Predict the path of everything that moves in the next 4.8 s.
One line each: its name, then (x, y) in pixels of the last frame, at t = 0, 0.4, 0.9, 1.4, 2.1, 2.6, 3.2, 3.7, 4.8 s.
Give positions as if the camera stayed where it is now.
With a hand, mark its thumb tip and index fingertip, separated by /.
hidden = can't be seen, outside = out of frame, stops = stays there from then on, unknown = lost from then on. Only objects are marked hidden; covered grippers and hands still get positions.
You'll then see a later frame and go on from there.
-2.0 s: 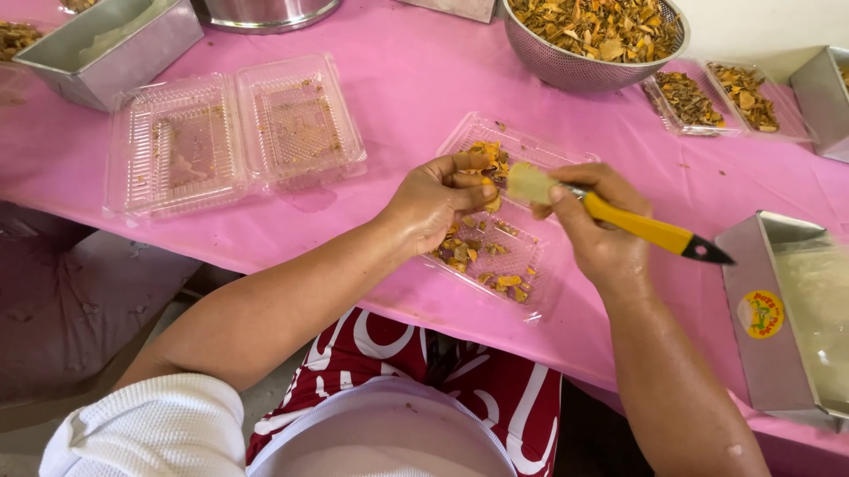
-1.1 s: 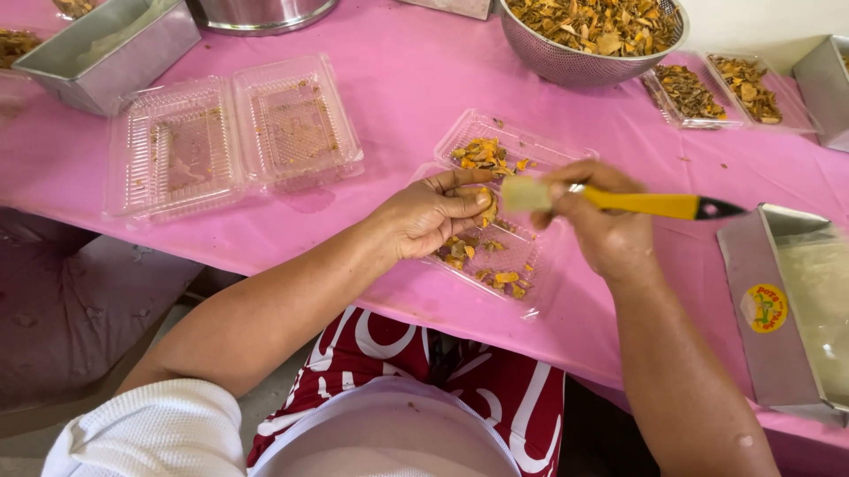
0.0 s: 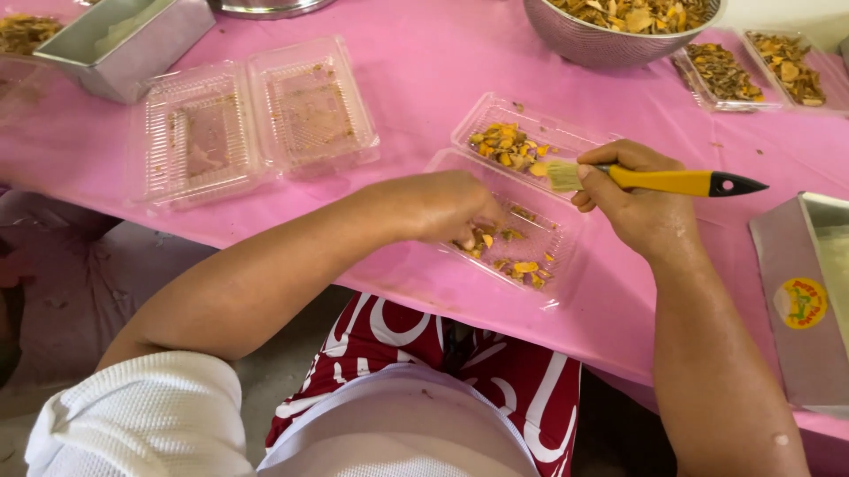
yellow-handled brush: (657, 182) (650, 185) (647, 189) (653, 197) (623, 214) (601, 218) (634, 201) (627, 206) (599, 207)
bunch of dried orange slices: hidden (492, 244) (497, 252) (496, 213) (490, 185) (503, 204) (497, 186) (494, 187) (529, 148)
left hand: (475, 234)/(492, 231) (477, 250)/(485, 244) (479, 257)/(495, 257) (493, 224)/(505, 219) (499, 197)/(499, 191) (508, 203)/(509, 192) (502, 193)/(503, 182) (499, 198)/(502, 187) (502, 174)/(519, 179)
right hand: (582, 174)/(575, 161) (578, 176)/(573, 168) (576, 177)/(573, 171) (570, 177)/(568, 169) (538, 214)/(536, 203) (536, 200)/(537, 189) (552, 194)/(543, 186) (541, 208)/(536, 204) (560, 222)/(553, 223)

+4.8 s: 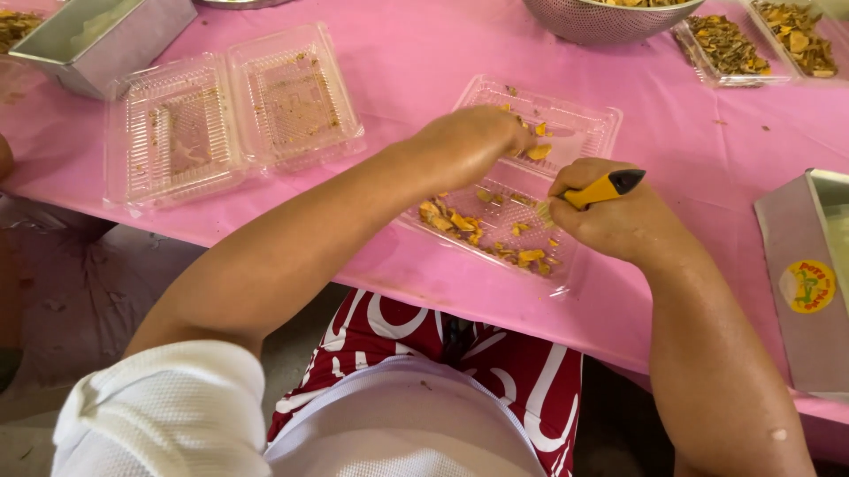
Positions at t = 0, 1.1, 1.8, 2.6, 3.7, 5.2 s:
yellow-handled brush: (596, 192) (594, 189) (589, 192) (596, 190) (620, 179) (617, 198)
bunch of dried orange slices: hidden hidden (474, 243) (460, 237) (491, 188) (481, 200)
left hand: (493, 160)/(511, 165) (484, 240)/(502, 247) (461, 229)/(487, 254) (469, 243)/(443, 240) (492, 197)/(505, 174) (484, 198)/(496, 171)
right hand: (555, 209)/(548, 210) (551, 211)/(558, 211) (551, 215)/(556, 214) (558, 210)/(555, 218) (546, 173)/(541, 165) (535, 182)/(535, 169)

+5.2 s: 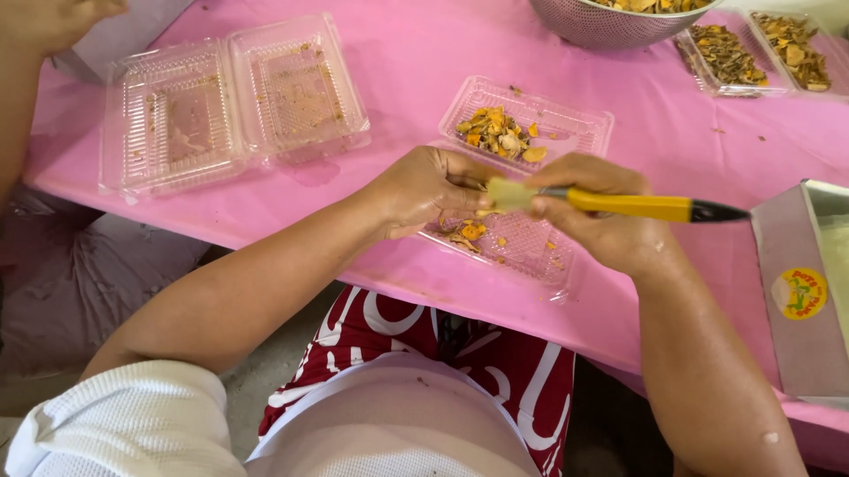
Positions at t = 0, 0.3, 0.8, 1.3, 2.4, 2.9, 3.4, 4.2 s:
yellow-handled brush: (620, 204) (618, 206) (639, 195) (629, 195) (625, 202) (596, 210) (591, 211) (590, 209)
bunch of dried orange slices: (484, 201) (484, 207) (497, 208) (494, 183) (494, 195) (511, 141) (508, 116) hidden
left hand: (488, 200)/(500, 173) (488, 206)/(500, 180) (497, 214)/(507, 189) (499, 187)/(509, 163) (490, 196)/(505, 183) (506, 151)/(518, 135) (513, 112)/(509, 118) (483, 238)/(482, 244)
right hand: (539, 186)/(540, 172) (536, 195)/(535, 183) (545, 184)/(547, 170) (549, 211)/(547, 198) (541, 189)/(543, 172) (539, 221)/(531, 214) (546, 228)/(532, 218) (542, 221)/(534, 212)

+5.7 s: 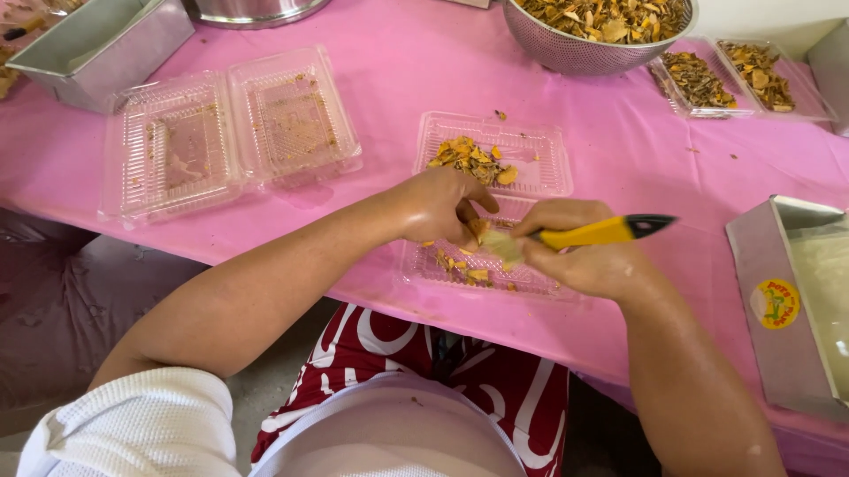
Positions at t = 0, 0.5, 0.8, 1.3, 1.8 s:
yellow-handled brush: (581, 235) (580, 241) (600, 209) (611, 201) (618, 198)
bunch of dried orange slices: (475, 231) (485, 222) (485, 218) (488, 164) (493, 147)
left hand: (472, 250)/(496, 216) (480, 244)/(504, 202) (487, 240)/(504, 194) (488, 180)/(498, 143) (447, 150)/(502, 118)
right hand: (519, 245)/(514, 242) (518, 230)/(513, 227) (535, 206)/(528, 198) (538, 224)/(526, 214) (544, 202)/(541, 206)

